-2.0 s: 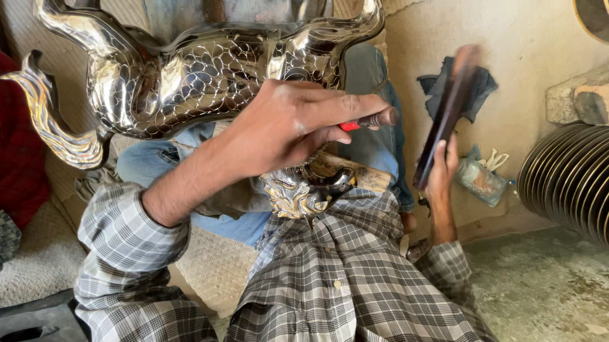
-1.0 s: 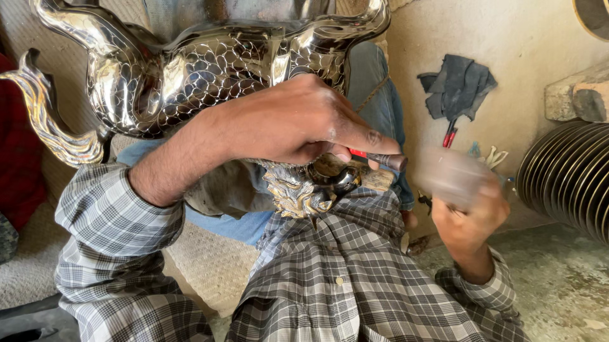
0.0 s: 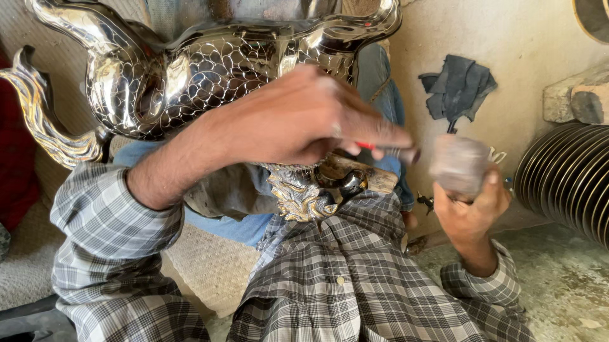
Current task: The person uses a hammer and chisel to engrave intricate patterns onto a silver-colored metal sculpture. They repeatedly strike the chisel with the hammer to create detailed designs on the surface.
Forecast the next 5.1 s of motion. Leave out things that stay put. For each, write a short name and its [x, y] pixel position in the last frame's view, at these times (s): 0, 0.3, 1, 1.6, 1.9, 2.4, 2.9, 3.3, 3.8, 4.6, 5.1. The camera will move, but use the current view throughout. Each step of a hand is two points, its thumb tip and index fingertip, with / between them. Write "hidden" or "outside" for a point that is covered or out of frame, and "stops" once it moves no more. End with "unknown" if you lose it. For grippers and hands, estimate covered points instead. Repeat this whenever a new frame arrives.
dark wooden mallet stick: [459, 169] [491, 162] [524, 225] [516, 159] [523, 134] [480, 61] [425, 46] [387, 65] [339, 71] [357, 63] [401, 77]
metal chisel with red tape: [379, 148] [367, 123] [372, 151] [379, 142] [376, 122] [309, 104] [273, 110] hidden hidden hidden hidden
left hand: [350, 135]/[416, 129] [337, 117]/[404, 111] [343, 148]/[407, 150] [331, 124]/[399, 128] [322, 114]/[369, 104] [304, 111]/[306, 87] [287, 120]/[264, 107] [287, 123]/[251, 109] [289, 127]/[235, 118] [286, 115]/[239, 93] [290, 114]/[266, 103]
right hand: [446, 176]/[500, 175] [433, 175]/[506, 164] [457, 168]/[484, 171] [462, 156]/[538, 152] [490, 133]/[547, 105] [505, 115]/[536, 64] [502, 102]/[514, 47] [494, 95]/[494, 42] [493, 89]/[484, 36] [481, 82]/[455, 34] [478, 70]/[440, 25]

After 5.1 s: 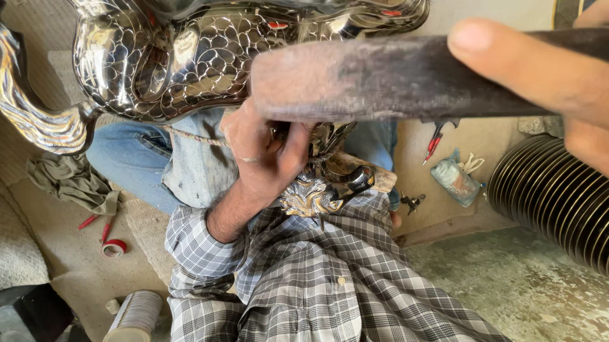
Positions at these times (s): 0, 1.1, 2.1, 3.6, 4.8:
dark wooden mallet stick: [428, 78] [419, 75] [350, 105] [463, 106] [393, 69]
left hand: [310, 108]/[288, 96] [297, 120]/[275, 98] [289, 133]/[238, 129] [309, 129]/[356, 95] [307, 113]/[290, 97]
right hand: [503, 76]/[480, 29] [478, 84]/[427, 41] [489, 103]/[394, 73] [513, 122]/[518, 67] [477, 79]/[414, 25]

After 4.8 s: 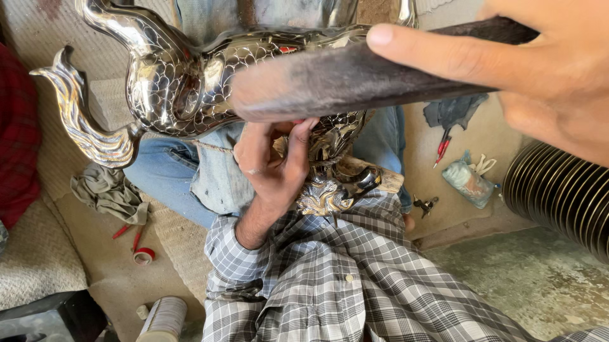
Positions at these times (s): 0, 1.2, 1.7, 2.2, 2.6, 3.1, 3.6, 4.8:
dark wooden mallet stick: [381, 73] [318, 49] [360, 52] [472, 26] [418, 61] [484, 27] [482, 81] outside
metal chisel with red tape: hidden [289, 123] [301, 113] [324, 105] [311, 110] [243, 158] [285, 86] [365, 27]
left hand: [308, 118]/[291, 103] [297, 126]/[246, 112] [314, 117]/[292, 118] [317, 117]/[330, 80] [314, 119]/[317, 90] [267, 155]/[251, 137] [309, 102]/[281, 57] [373, 53]/outside
right hand: [460, 78]/[394, 34] [467, 69]/[379, 32] [467, 69]/[393, 29] [492, 78]/[464, 16] [504, 86]/[462, 35] [462, 85]/[495, 8] [454, 139]/[492, 74] [548, 5]/outside

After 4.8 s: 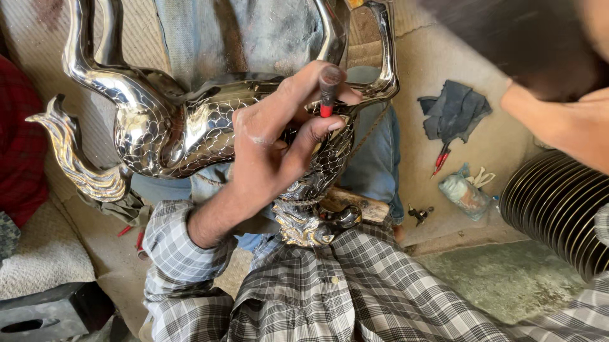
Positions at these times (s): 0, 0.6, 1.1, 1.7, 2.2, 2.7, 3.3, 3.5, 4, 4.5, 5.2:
dark wooden mallet stick: [519, 43] [447, 32] [451, 62] [587, 53] [480, 45] [438, 25] [517, 53] [598, 95] [561, 166] [506, 130] [475, 58]
metal chisel with red tape: [327, 101] [310, 107] [338, 111] [335, 113] [328, 106] [295, 114] [335, 114] [349, 122] [384, 159] [335, 110] [327, 117]
left hand: [338, 119]/[329, 72] [323, 122]/[310, 79] [340, 127]/[337, 82] [339, 134]/[345, 78] [335, 126]/[328, 79] [315, 125]/[288, 93] [343, 130]/[338, 88] [343, 136]/[357, 95] [330, 145]/[406, 144] [340, 123]/[341, 81] [333, 130]/[323, 90]
right hand: [506, 80]/[493, 18] [499, 80]/[479, 5] [512, 93]/[511, 16] [528, 98]/[536, 34] [507, 81]/[497, 7] [486, 74]/[456, 37] [525, 101]/[530, 32] [541, 121]/[560, 91] [498, 160]/[523, 151] [486, 147]/[543, 124] [520, 99]/[506, 35]

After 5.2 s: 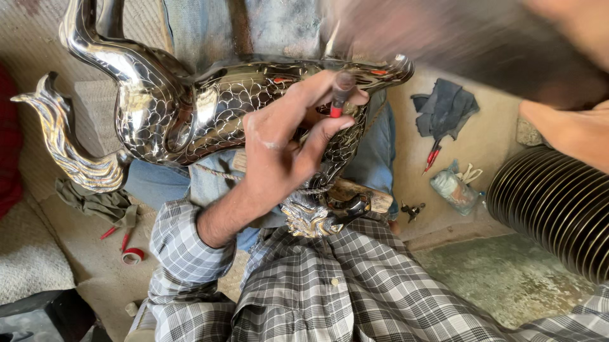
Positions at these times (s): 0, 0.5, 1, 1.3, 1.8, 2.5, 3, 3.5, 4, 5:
dark wooden mallet stick: [485, 46] [466, 100] [548, 160] [467, 154] [581, 115] [495, 29] [410, 52] [448, 46] [471, 82] [458, 156]
metal chisel with red tape: [339, 102] [364, 120] [393, 154] [386, 155] [354, 104] [301, 100] [300, 111] [319, 110] [338, 118] [382, 162]
left hand: [344, 116]/[337, 72] [339, 126]/[382, 91] [343, 130]/[414, 140] [336, 129]/[410, 136] [337, 117]/[364, 69] [318, 114]/[300, 81] [317, 115]/[286, 91] [330, 118]/[318, 84] [334, 131]/[342, 98] [335, 137]/[407, 143]
right hand: [528, 88]/[519, 21] [520, 140]/[519, 88] [488, 154]/[508, 145] [488, 158]/[515, 142] [515, 117]/[560, 67] [488, 74]/outside [490, 69]/outside [488, 82]/outside [499, 101]/[517, 25] [458, 163]/[507, 151]

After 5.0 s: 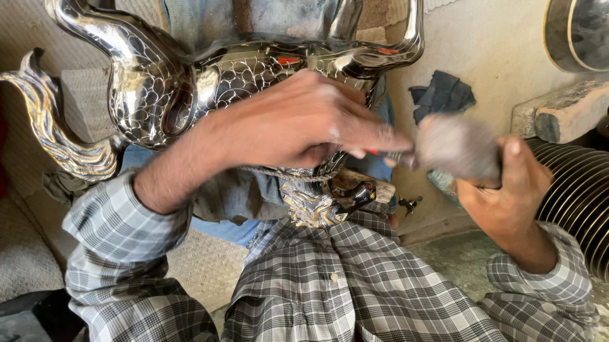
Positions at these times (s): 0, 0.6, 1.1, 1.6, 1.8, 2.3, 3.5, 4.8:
dark wooden mallet stick: [462, 152] [574, 125] [445, 56] [500, 24] [420, 37] [449, 86] [565, 151] [397, 49]
metal chisel with red tape: [385, 154] [357, 98] [338, 93] [302, 91] [304, 96] [346, 110] [358, 110] [298, 105]
left hand: [338, 129]/[412, 134] [347, 117]/[369, 73] [338, 104]/[344, 54] [319, 101]/[300, 60] [319, 105]/[300, 67] [335, 121]/[353, 81] [338, 128]/[368, 87] [313, 116]/[296, 87]
right hand: [461, 159]/[513, 145] [526, 134]/[552, 126] [497, 77]/[490, 21] [512, 66]/[514, 23] [494, 73]/[492, 30] [513, 118]/[512, 85] [532, 142]/[554, 146] [462, 82]/[427, 12]

